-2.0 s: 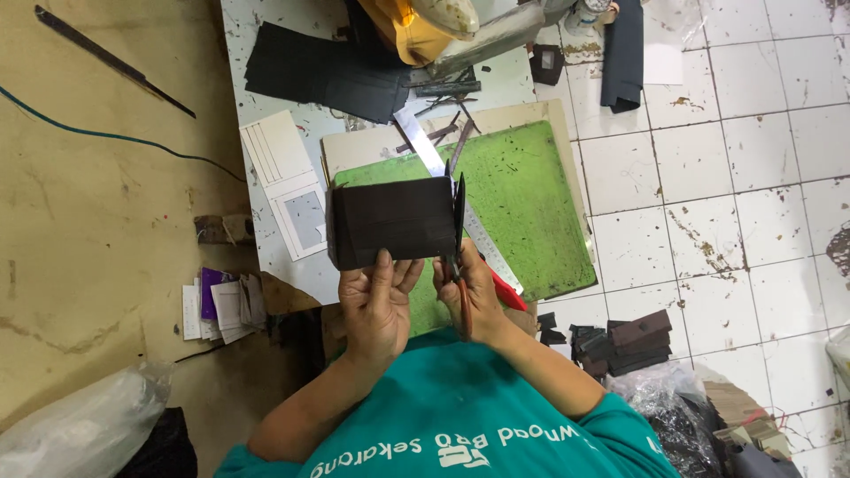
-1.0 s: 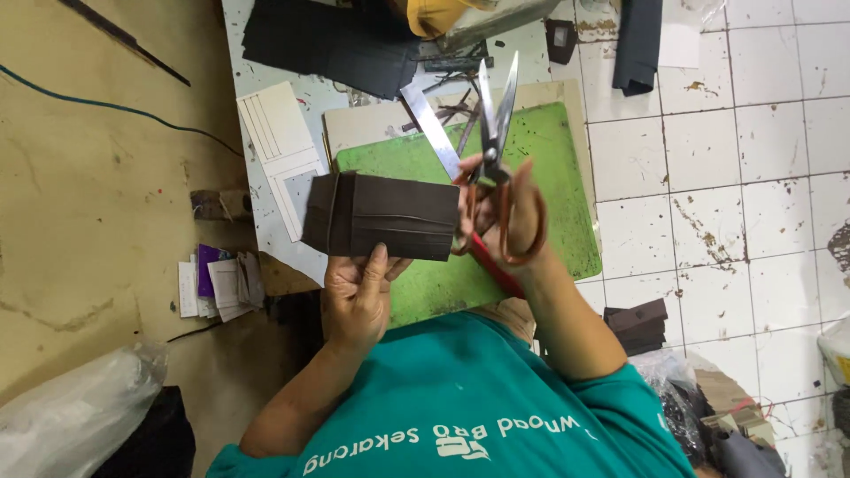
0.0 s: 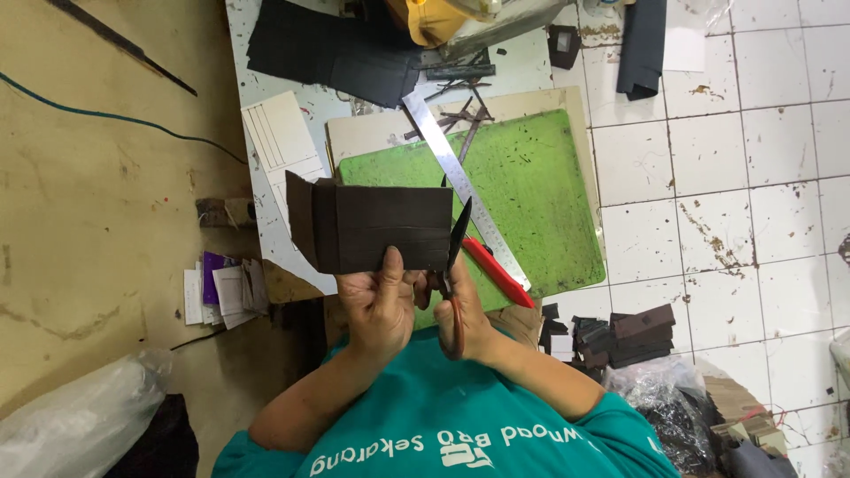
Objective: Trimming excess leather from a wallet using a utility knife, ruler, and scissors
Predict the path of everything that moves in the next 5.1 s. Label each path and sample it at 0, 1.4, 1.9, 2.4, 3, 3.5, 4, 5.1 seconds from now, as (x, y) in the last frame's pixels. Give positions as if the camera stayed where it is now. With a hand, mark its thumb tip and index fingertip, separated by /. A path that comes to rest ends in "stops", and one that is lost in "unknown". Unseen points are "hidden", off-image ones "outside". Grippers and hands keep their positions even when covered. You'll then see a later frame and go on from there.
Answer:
scissors with orange-brown handles: (449, 272) (462, 261) (466, 259) (463, 258) (458, 254) (457, 254) (459, 254) (471, 260)
left hand: (395, 248)/(375, 227) (391, 248)/(372, 217) (398, 253)/(387, 224) (398, 261)/(387, 232) (396, 247)/(381, 218) (395, 249)/(385, 222) (397, 248)/(385, 222) (403, 260)/(397, 225)
right hand: (444, 305)/(423, 235) (463, 292)/(435, 259) (460, 292)/(442, 235) (457, 288)/(434, 240) (457, 283)/(436, 231) (455, 282)/(430, 236) (462, 284)/(432, 252) (481, 294)/(447, 268)

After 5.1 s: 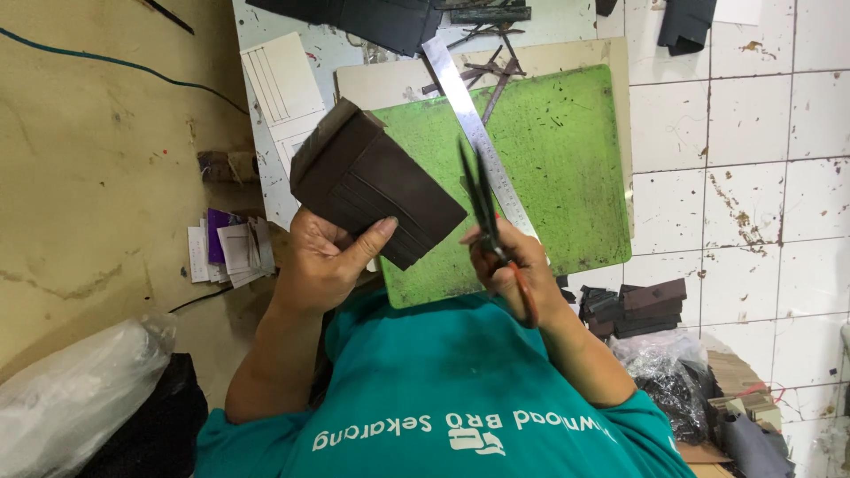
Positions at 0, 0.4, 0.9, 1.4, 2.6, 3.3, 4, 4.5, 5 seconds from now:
dark brown leather wallet: (376, 186) (354, 170) (414, 230) (421, 239) (420, 240) (410, 239) (399, 237) (391, 230) (386, 222)
scissors with orange-brown handles: (491, 239) (477, 236) (488, 219) (484, 229) (484, 227) (483, 230) (481, 235) (489, 235) (553, 159)
left hand: (415, 235)/(411, 196) (345, 184)/(310, 134) (424, 253)/(386, 155) (423, 261)/(391, 163) (423, 263)/(394, 165) (414, 266)/(398, 160) (392, 265)/(384, 161) (379, 257)/(384, 149) (374, 248)/(378, 140)
right hand: (501, 279)/(463, 245) (444, 256)/(451, 232) (493, 252)/(455, 206) (483, 255)/(450, 186) (484, 259)/(455, 203) (481, 266)/(463, 246) (486, 280)/(451, 232) (491, 275)/(460, 247) (525, 189)/(558, 151)

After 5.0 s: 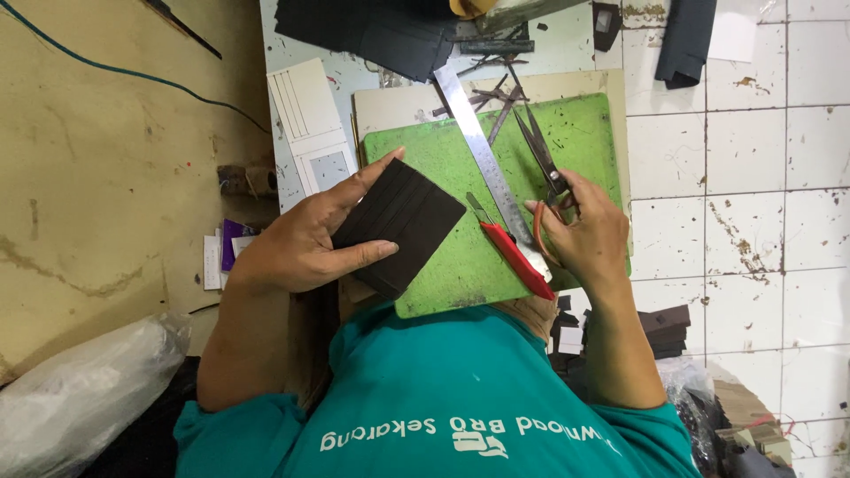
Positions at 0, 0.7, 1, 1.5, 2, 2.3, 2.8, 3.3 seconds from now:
dark brown leather wallet: (400, 227) (484, 223) (646, 241) (696, 270) hidden hidden hidden hidden
red utility knife: (513, 256) (513, 256) (513, 256) (513, 256) (513, 256) (492, 233) (527, 229) (527, 207)
left hand: (387, 252)/(396, 153) (482, 239)/(492, 199) (497, 213)/(506, 184) (499, 216)/(496, 175) (492, 216)/(489, 176) (486, 221)/(480, 180) (405, 83)/(400, 49) (390, 31)/outside
right hand: (528, 206)/(559, 171) (488, 278)/(491, 250) (636, 291)/(648, 291) (716, 283)/(727, 292) (559, 258)/(577, 244) (481, 260)/(504, 230) (515, 250)/(545, 232) (515, 224)/(547, 211)

